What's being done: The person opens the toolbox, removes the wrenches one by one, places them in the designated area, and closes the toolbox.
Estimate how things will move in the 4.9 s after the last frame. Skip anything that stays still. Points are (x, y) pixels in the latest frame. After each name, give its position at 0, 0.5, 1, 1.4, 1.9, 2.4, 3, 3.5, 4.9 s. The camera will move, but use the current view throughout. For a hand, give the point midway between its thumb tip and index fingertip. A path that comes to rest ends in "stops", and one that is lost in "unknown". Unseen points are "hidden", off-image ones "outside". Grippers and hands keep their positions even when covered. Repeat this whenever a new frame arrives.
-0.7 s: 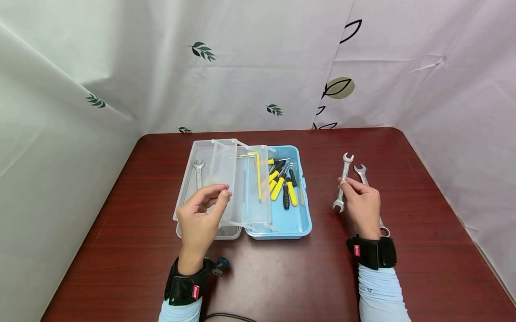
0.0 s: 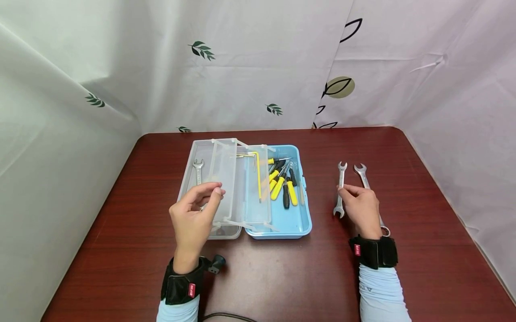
small silver open-end wrench: (340, 190) (340, 194) (338, 197) (338, 199) (338, 200) (338, 202) stops
left hand: (218, 189) (213, 187) (210, 186) (207, 186) (205, 186) (200, 186) (194, 183) (187, 184) (197, 189)
right hand: (343, 187) (342, 191) (341, 196) (341, 199) (341, 201) (340, 203) (341, 206) (341, 209) (342, 210)

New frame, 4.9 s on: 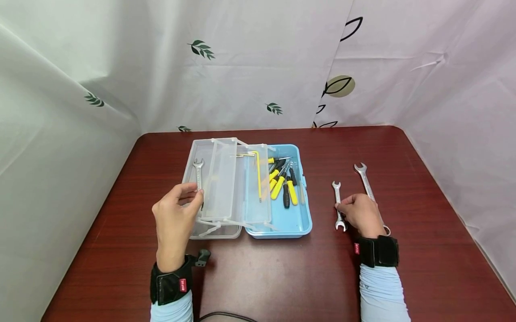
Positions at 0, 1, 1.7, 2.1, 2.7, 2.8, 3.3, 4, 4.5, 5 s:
left hand: (197, 189) (198, 191) (196, 193) (197, 195) (193, 200) (192, 199) (194, 191) (192, 194) (185, 189) (189, 186)
right hand: (342, 209) (342, 205) (341, 205) (342, 203) (341, 203) (341, 203) (341, 202) (341, 196) stops

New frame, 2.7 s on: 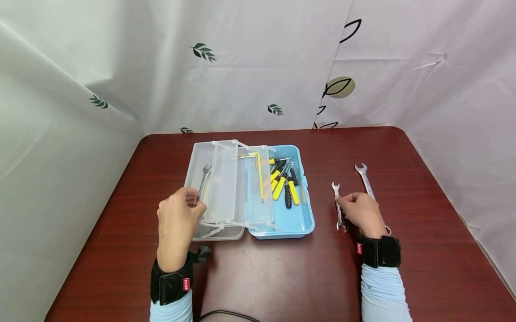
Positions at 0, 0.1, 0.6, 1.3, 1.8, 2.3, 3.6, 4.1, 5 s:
medium silver open-end wrench: (202, 188) (201, 187) (202, 186) (199, 188) (195, 183) (198, 180) (224, 183) (230, 182) (239, 187)
left hand: (195, 200) (195, 200) (196, 192) (194, 195) (188, 190) (192, 187) (219, 188) (224, 190) (235, 193)
right hand: (342, 203) (342, 203) (342, 202) (342, 196) (342, 196) (340, 194) (327, 189) (325, 190) (321, 191)

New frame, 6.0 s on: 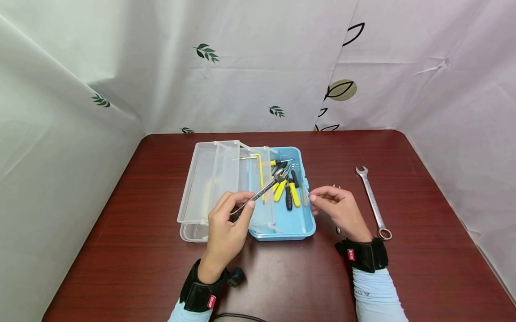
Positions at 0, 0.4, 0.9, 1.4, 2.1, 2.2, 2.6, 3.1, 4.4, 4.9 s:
medium silver open-end wrench: (260, 194) (268, 197) (279, 203) (287, 206) (292, 210) (292, 210) (294, 211) (296, 211) (308, 200) (312, 195)
left hand: (255, 201) (262, 205) (273, 210) (280, 213) (287, 217) (287, 217) (289, 219) (290, 220) (274, 215) (257, 206)
right hand: (313, 198) (311, 200) (307, 203) (305, 206) (303, 210) (303, 211) (301, 212) (299, 214) (310, 191) (314, 188)

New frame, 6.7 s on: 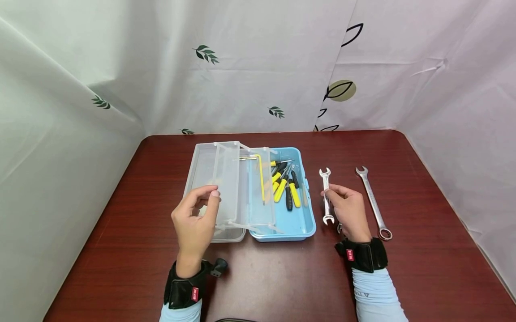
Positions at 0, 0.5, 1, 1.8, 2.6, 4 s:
medium silver open-end wrench: (327, 196) (323, 201) (324, 203) (336, 200) (344, 202) (349, 204)
left hand: (216, 191) (204, 188) (192, 186) (184, 186) (181, 185) (172, 185)
right hand: (329, 190) (327, 195) (327, 197) (340, 196) (347, 197) (352, 200)

